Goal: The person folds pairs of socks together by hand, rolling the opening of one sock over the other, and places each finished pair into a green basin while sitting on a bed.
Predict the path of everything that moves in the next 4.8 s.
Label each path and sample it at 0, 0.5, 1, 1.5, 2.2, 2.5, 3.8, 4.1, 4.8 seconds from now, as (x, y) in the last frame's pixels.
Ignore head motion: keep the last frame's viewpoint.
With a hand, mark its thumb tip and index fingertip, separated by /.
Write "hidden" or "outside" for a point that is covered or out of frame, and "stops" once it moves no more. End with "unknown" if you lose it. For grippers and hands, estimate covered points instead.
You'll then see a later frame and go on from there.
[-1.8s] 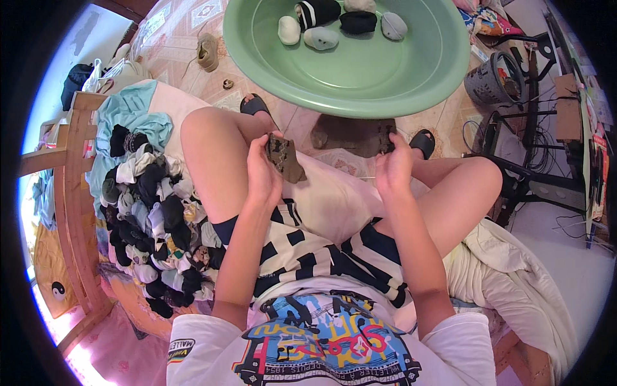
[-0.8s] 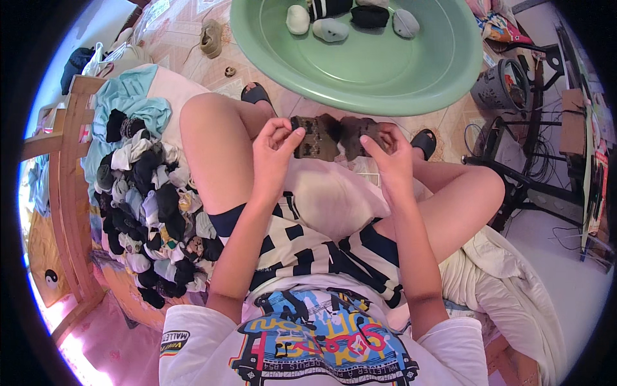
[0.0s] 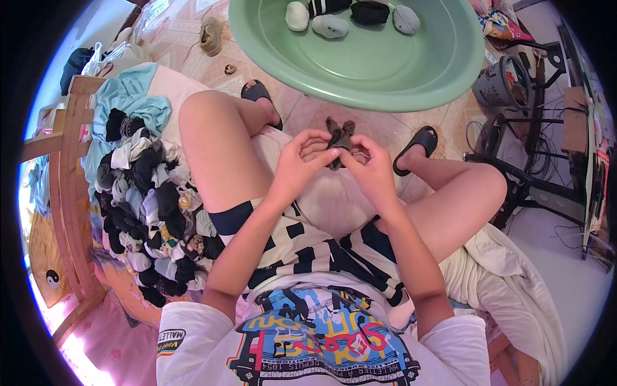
pair of dark brown socks: (338, 143) (330, 153) (325, 141) (338, 139) (325, 133) (332, 141) (337, 131) (331, 138) (336, 140)
left hand: (332, 152)/(329, 136) (317, 148)/(323, 137) (308, 142)/(305, 118) (321, 144)/(324, 125) (325, 144)/(317, 133) (324, 148)/(319, 134) (326, 142)/(323, 120) (326, 149)/(320, 125) (333, 151)/(323, 136)
right hand: (340, 152)/(344, 145) (346, 143)/(341, 142) (340, 135)/(335, 142) (351, 136)/(347, 128) (336, 151)/(342, 139) (344, 143)/(342, 139) (351, 147)/(355, 125) (336, 159)/(341, 133) (349, 147)/(356, 129)

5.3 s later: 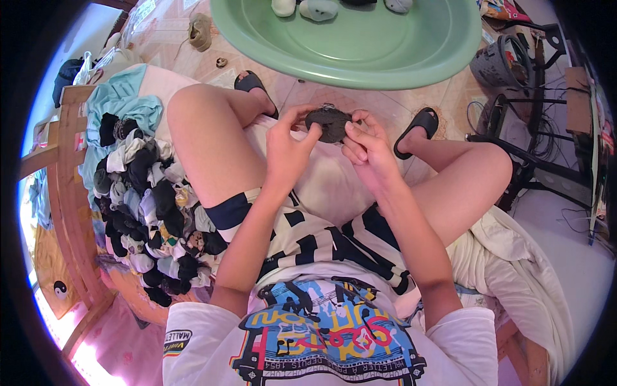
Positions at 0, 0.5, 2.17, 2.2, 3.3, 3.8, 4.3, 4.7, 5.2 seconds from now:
pair of dark brown socks: (328, 124) (338, 135) (332, 128) (332, 128) (329, 143) (317, 140) (320, 122) (326, 128) (331, 127)
left hand: (316, 125)/(312, 108) (315, 133)/(324, 108) (324, 138)/(319, 116) (323, 139)/(319, 116) (305, 147)/(323, 110) (307, 136)/(311, 118) (317, 139)/(305, 108) (317, 136)/(319, 115) (309, 126)/(306, 125)
right hand: (350, 127)/(356, 118) (360, 113)/(355, 115) (342, 133)/(341, 121) (342, 134)/(341, 122) (354, 129)/(346, 121) (331, 128)/(333, 124) (324, 137)/(338, 106) (334, 140)/(337, 115) (344, 131)/(340, 118)

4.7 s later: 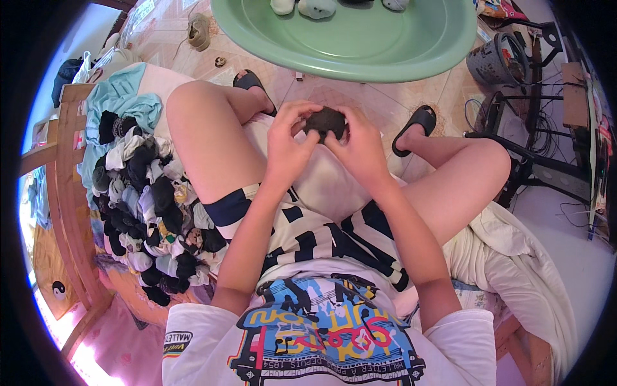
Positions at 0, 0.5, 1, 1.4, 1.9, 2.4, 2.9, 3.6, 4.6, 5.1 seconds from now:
left hand: (316, 131)/(318, 109) (307, 121)/(305, 120) (311, 126)/(309, 120) (330, 136)/(318, 116) (323, 130)/(307, 122) (322, 124)/(325, 117) (306, 116)/(315, 117) (313, 112)/(327, 115) (323, 130)/(316, 110) (317, 120)/(314, 107)
right hand: (332, 135)/(336, 110) (342, 125)/(338, 113) (338, 123)/(337, 111) (329, 126)/(328, 109) (335, 129)/(342, 115) (350, 124)/(352, 110) (348, 105)/(340, 107) (342, 107)/(341, 106) (340, 124)/(341, 113) (348, 116)/(349, 110)

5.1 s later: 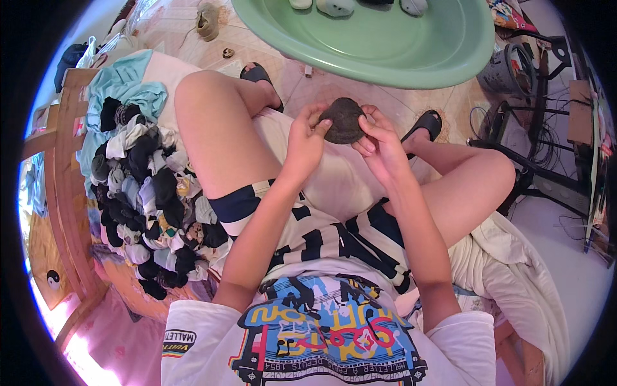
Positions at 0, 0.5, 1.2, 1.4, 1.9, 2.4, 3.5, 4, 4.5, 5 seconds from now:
pair of dark brown socks: (343, 121) (351, 131) (352, 129) (345, 126) (342, 133) (344, 126) (341, 109) (329, 124) (355, 120) (338, 125)
left hand: (329, 119)/(326, 105) (329, 119)/(350, 120) (341, 119)/(357, 124) (340, 116)/(349, 112) (336, 130)/(344, 113) (330, 113)/(345, 103) (342, 123)/(334, 96) (327, 125)/(326, 108) (353, 135)/(352, 106) (331, 124)/(335, 109)
right hand: (362, 117)/(363, 111) (371, 120)/(352, 110) (368, 131)/(364, 131) (372, 128)/(370, 116) (359, 133)/(354, 124) (358, 128)/(355, 122) (349, 119)/(351, 131) (336, 132)/(338, 113) (360, 125)/(354, 113) (346, 129)/(343, 118)

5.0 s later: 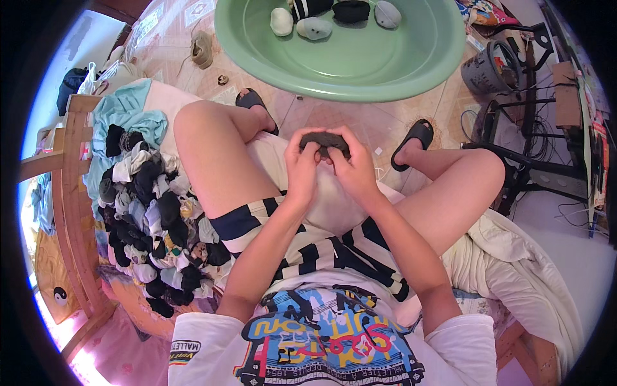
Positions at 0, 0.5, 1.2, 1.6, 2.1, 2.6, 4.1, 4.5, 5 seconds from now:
pair of dark brown socks: (325, 144) (341, 130) (337, 133) (339, 124) (341, 130) (337, 133) (344, 161) (340, 194) (358, 180)
left hand: (319, 143)/(321, 129) (325, 132)/(332, 131) (322, 127)/(330, 122) (321, 126)/(319, 116) (325, 135)/(323, 122) (335, 139)/(328, 124) (331, 178)/(326, 137) (330, 212)/(319, 168) (336, 202)/(326, 150)
right hand: (332, 147)/(329, 137) (335, 138)/(344, 115) (351, 125)/(344, 119) (349, 133)/(352, 108) (349, 134)/(354, 117) (340, 141)/(344, 122) (342, 181)/(359, 141) (350, 218)/(363, 172) (367, 203)/(388, 156)

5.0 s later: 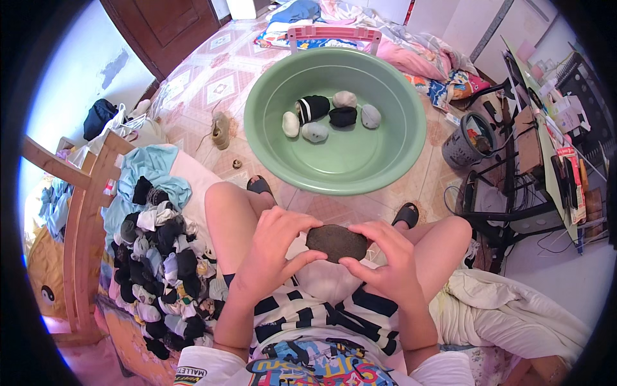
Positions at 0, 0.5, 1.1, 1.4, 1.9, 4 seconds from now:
pair of dark brown socks: (336, 243) (335, 182) (338, 138) (343, 128) (345, 129) hidden
left hand: (324, 258)/(317, 225) (321, 193)/(317, 166) (328, 144)/(327, 128) (335, 133)/(331, 121) (335, 137)/(334, 127) (308, 117)/(305, 113)
right hand: (344, 259)/(354, 227) (340, 196)/(350, 171) (345, 147)/(348, 132) (347, 136)/(349, 124) (348, 143)/(351, 131) (318, 134)/(323, 131)

